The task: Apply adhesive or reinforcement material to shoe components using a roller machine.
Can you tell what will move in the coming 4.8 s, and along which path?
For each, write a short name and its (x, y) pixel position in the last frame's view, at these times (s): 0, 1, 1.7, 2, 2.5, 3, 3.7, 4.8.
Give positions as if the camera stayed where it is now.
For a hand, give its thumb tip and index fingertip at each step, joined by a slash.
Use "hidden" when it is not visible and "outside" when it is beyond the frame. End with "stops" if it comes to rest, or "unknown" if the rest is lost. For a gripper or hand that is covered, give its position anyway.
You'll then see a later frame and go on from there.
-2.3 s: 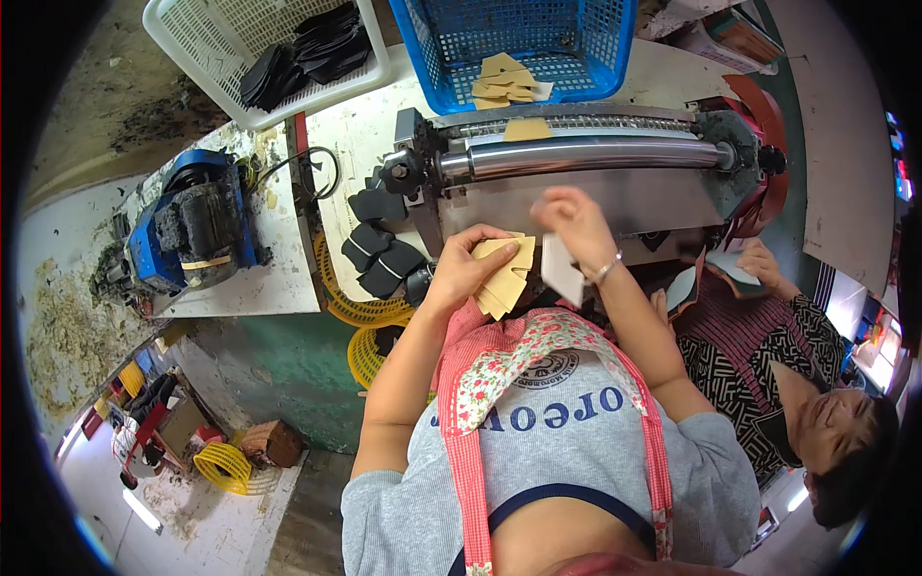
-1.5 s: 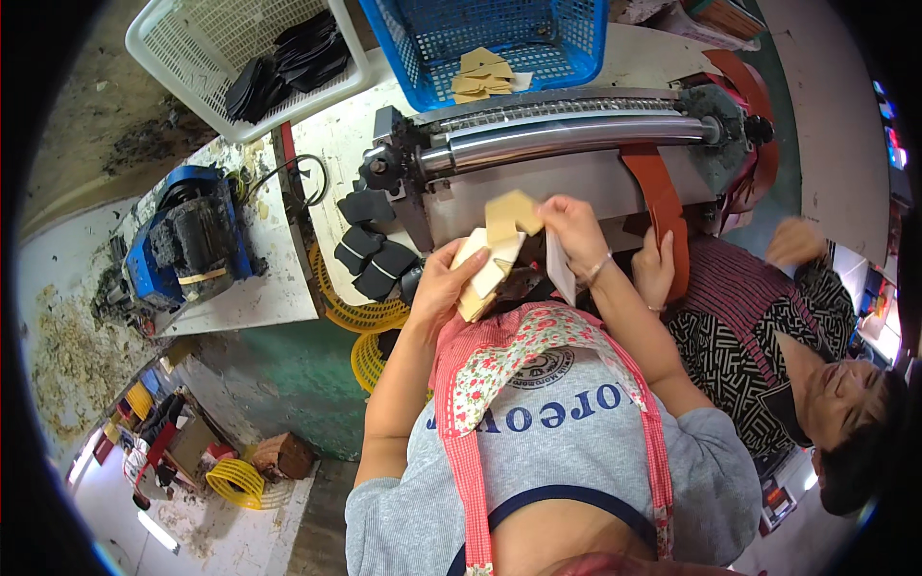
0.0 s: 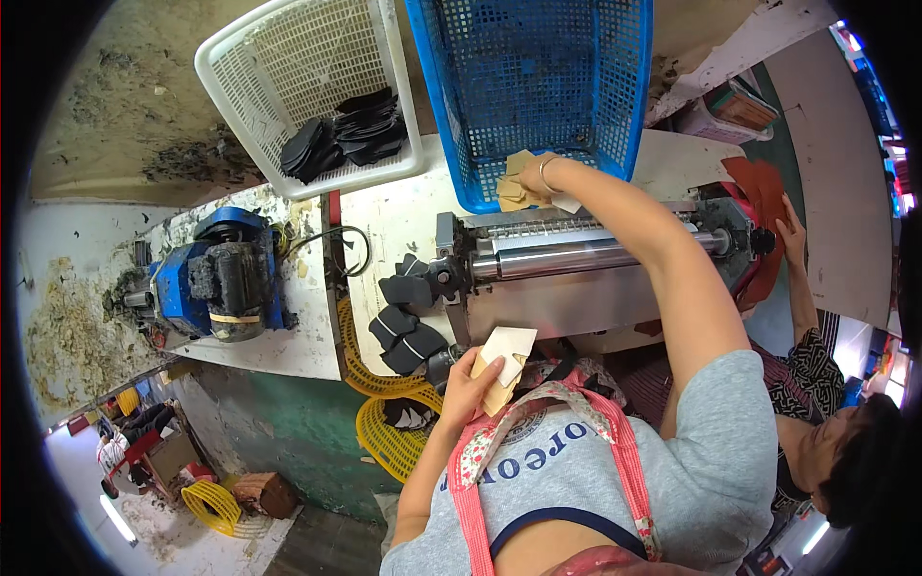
stack of tan notched pieces: (503, 366) (505, 380) (527, 415) (510, 408) (513, 372) (509, 354) (512, 360) (522, 362)
stack of white-backed notched pieces: (566, 203) (568, 374) (560, 399) (548, 392) (593, 378) (575, 361) (573, 339) (579, 358)
tan notched piece: hidden hidden hidden hidden (540, 348) (541, 228) hidden hidden
left hand: (502, 359)/(501, 351) (515, 373)/(507, 365) (539, 412)/(538, 396) (522, 391)/(522, 386) (517, 359)/(514, 354) (512, 336)/(512, 340) (522, 329)/(523, 336) (527, 339)/(524, 339)
right hand: (543, 194)/(536, 191) (583, 307)/(573, 318) (571, 392)/(561, 364) (551, 387)/(561, 363) (574, 344)/(568, 349) (549, 308)/(546, 311) (563, 300)/(559, 315) (563, 303)/(565, 318)

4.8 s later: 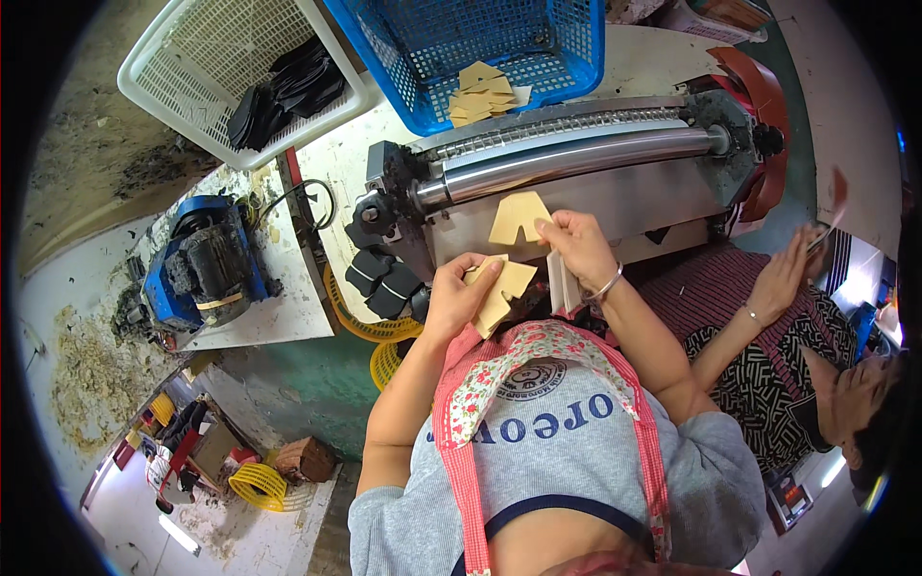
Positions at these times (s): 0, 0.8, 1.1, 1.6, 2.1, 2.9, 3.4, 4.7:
stack of tan notched pieces: (498, 294) (492, 287) (484, 303) (472, 302) (506, 296) (539, 300) (543, 307) (510, 313)
stack of white-backed notched pieces: (563, 284) (557, 306) (564, 302) (574, 298) (649, 281) hidden hidden (596, 335)
tan notched piece: hidden (504, 260) (495, 275) (525, 226) hidden hidden hidden hidden
left hand: (500, 267)/(499, 267) (493, 266)/(489, 262) (471, 286)/(477, 278) (459, 289)/(467, 293) (499, 284)/(488, 300) (529, 296)/(520, 308) (535, 300)/(526, 309) (530, 300)/(518, 288)
right hand: (537, 221)/(542, 239) (533, 257)/(541, 249) (520, 276)/(534, 273) (552, 239)/(548, 247) (674, 244)/(664, 244) (722, 194)/(717, 189) (722, 199)/(720, 197) (560, 286)/(555, 290)

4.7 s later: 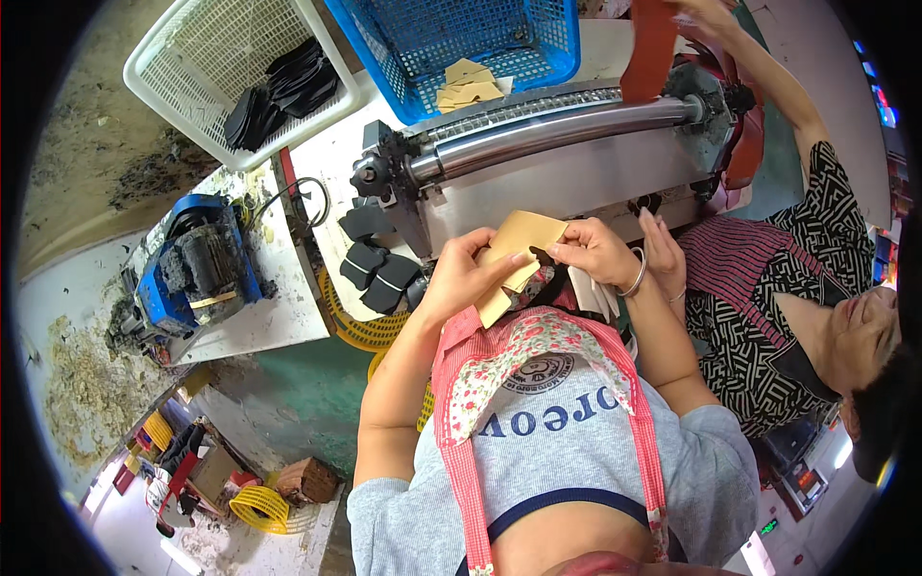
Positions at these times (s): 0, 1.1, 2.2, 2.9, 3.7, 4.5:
stack of tan notched pieces: (504, 276) (482, 282) (471, 258) (483, 288) (463, 264) (481, 284)
stack of white-backed notched pieces: (591, 292) (560, 269) (554, 248) (548, 303) (573, 276) (563, 299)
left hand: (522, 259)/(510, 253) (489, 251)/(493, 259) (478, 234)/(480, 232) (482, 275)/(490, 253) (457, 265)/(455, 254) (487, 283)/(487, 270)
right hand: (550, 247)/(546, 253) (519, 209)/(516, 215) (530, 180)/(526, 190) (510, 256)/(522, 254) (540, 220)/(541, 230) (528, 250)/(518, 258)

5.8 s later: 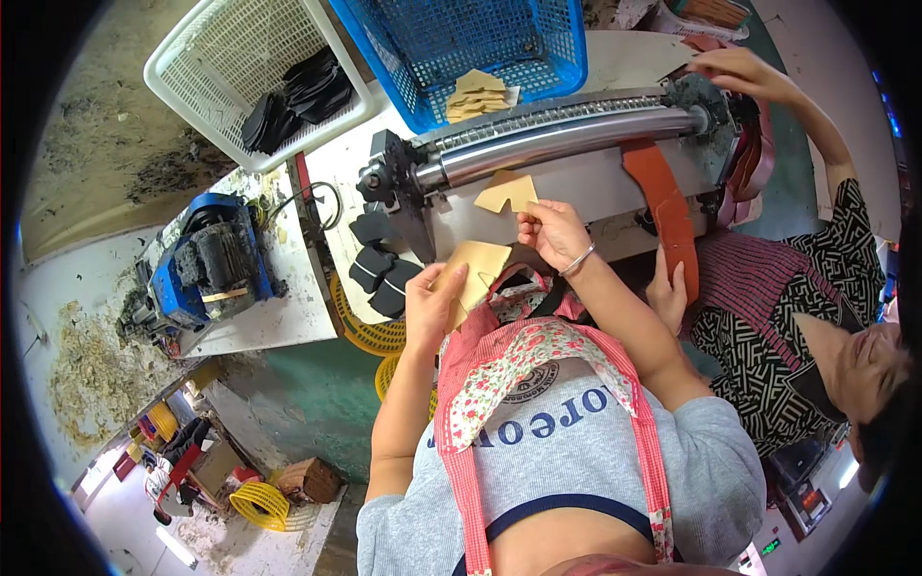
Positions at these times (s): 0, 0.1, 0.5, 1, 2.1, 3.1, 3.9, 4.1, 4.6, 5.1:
stack of tan notched pieces: (470, 279) (482, 274) (490, 280) (482, 254) (497, 259) (470, 271) (455, 283) (452, 285) (490, 267) hidden
tan notched piece: hidden hidden (511, 212) (476, 93) hidden hidden hidden hidden hidden hidden
tan notched piece: hidden hidden hidden hidden hidden hidden (509, 237) (514, 238) (490, 102) hidden
left hand: (461, 266)/(465, 270) (470, 265)/(473, 270) (481, 269)/(482, 278) (484, 231)/(487, 239) (495, 250)/(495, 262) (467, 261)/(471, 269) (460, 269)/(465, 266) (460, 268)/(460, 273) (479, 241)/(476, 239) (463, 282)/(463, 279)
right hand: (526, 200)/(525, 209) (526, 194)/(520, 200) (537, 222)/(531, 234) (522, 214)/(525, 229) (495, 114)/(494, 94) (535, 196)/(542, 195) (534, 240)/(531, 249) (545, 243)/(542, 253) (508, 260)/(509, 267) (523, 211)/(522, 221)

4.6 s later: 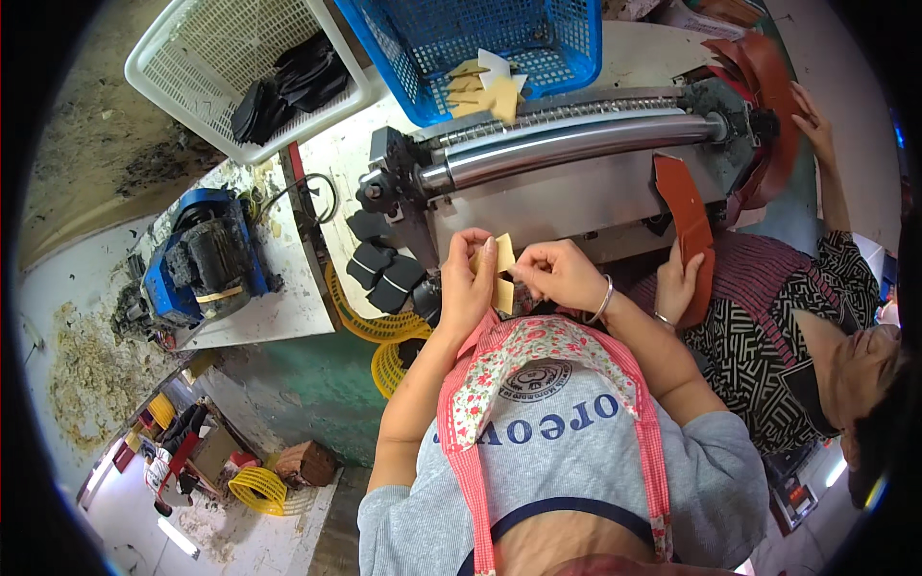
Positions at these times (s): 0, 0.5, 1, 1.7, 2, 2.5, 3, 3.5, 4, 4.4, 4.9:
stack of white-backed notched pieces: hidden hidden (530, 259) (508, 283) (502, 283) (511, 295) (513, 274) (502, 255) (489, 240) (504, 262) (501, 275)
left hand: (486, 245)/(482, 241) (468, 285)/(467, 281) (524, 273)/(513, 253) (521, 299)/(507, 265) (490, 287)/(485, 273) (498, 284)/(506, 284) (508, 268)/(516, 258) (478, 253)/(479, 247) (495, 279)/(500, 268) (506, 260)/(504, 241) (498, 269)/(503, 261)
right hand: (516, 265)/(516, 272) (532, 213)/(530, 224) (549, 261)/(546, 245) (517, 271)/(520, 268) (504, 293)/(515, 284) (521, 306)/(530, 308) (536, 269)/(545, 277) (529, 260)/(551, 268) (510, 240)/(506, 232) (517, 238)/(526, 240) (526, 220)/(528, 240)

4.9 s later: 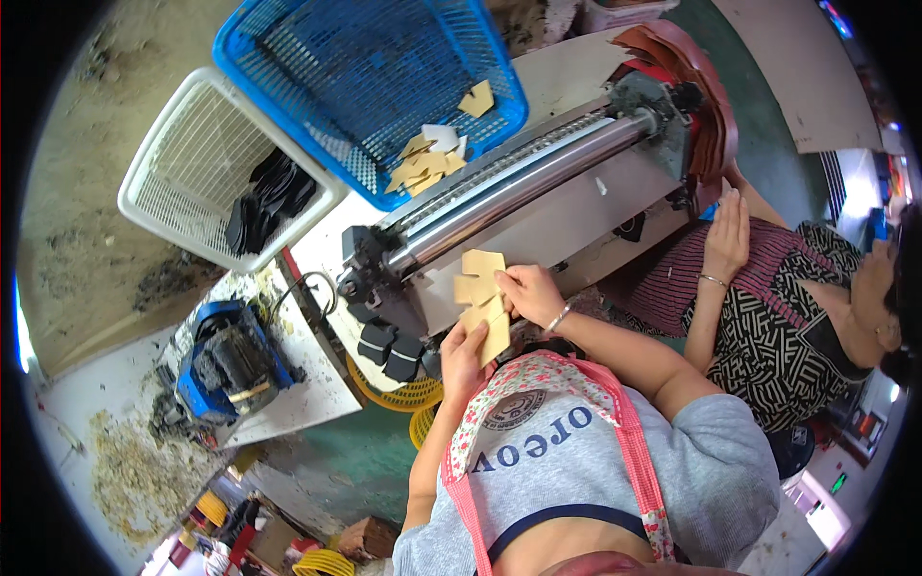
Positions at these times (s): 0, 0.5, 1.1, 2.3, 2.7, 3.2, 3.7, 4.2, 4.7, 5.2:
stack of white-backed notched pieces: (487, 328) (474, 345) (460, 317) (451, 331) (469, 331) (477, 323) hidden hidden hidden hidden
tan notched piece: hidden hidden hidden hidden hidden hidden hidden hidden (495, 345) (509, 282)
left hand: (482, 323)/(487, 314) (469, 330)/(477, 334) (447, 301)/(457, 305) (439, 330)/(449, 346) (461, 331)/(464, 345) (484, 331)/(485, 341) (521, 354)/(513, 343) (499, 334)/(497, 334) (471, 346)/(478, 357) (484, 288)/(489, 299)
right hand: (496, 273)/(504, 290) (483, 263)/(491, 275) (483, 253)/(490, 256) (506, 269)/(513, 284) (481, 301)/(494, 309) (493, 327)/(504, 335) (505, 269)/(504, 279) (539, 315)/(537, 311) (516, 364)/(514, 361) (619, 207)/(636, 196)

